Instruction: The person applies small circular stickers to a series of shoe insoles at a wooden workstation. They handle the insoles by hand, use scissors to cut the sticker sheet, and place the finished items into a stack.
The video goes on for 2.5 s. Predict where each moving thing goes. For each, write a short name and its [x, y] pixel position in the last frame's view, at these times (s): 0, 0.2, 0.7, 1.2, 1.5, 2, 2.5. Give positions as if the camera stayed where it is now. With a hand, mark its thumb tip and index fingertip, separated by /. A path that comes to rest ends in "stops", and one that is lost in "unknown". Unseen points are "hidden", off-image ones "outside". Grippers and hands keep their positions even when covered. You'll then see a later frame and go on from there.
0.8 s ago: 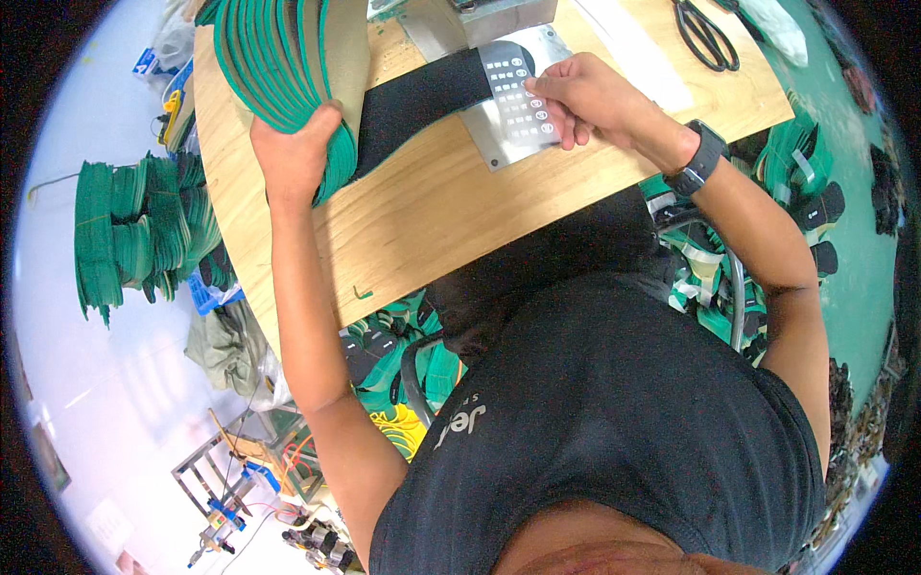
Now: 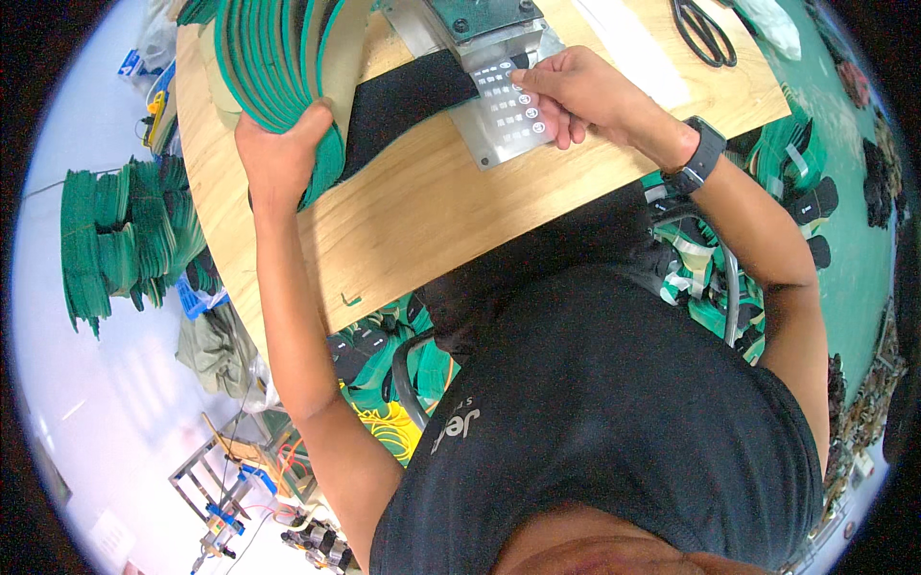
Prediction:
stack of green and black insoles: [285, 75] [294, 72] [299, 73] [341, 64] [351, 96] [373, 157] [608, 71]
clear sticker sheet with white logos: [508, 103] [510, 99] [509, 106] [514, 96] [583, 99] [583, 99] hidden
left hand: [321, 99]/[304, 90] [325, 99]/[306, 88] [328, 103]/[307, 85] [359, 110]/[321, 61] [323, 126]/[295, 81] [354, 252]/[286, 193] [265, 255]/[218, 204]
right hand: [510, 74]/[536, 108] [516, 69]/[537, 105] [521, 85]/[536, 112] [541, 80]/[552, 106] [663, 29]/[662, 29] [379, 229]/[324, 189] [669, 144]/[700, 74]

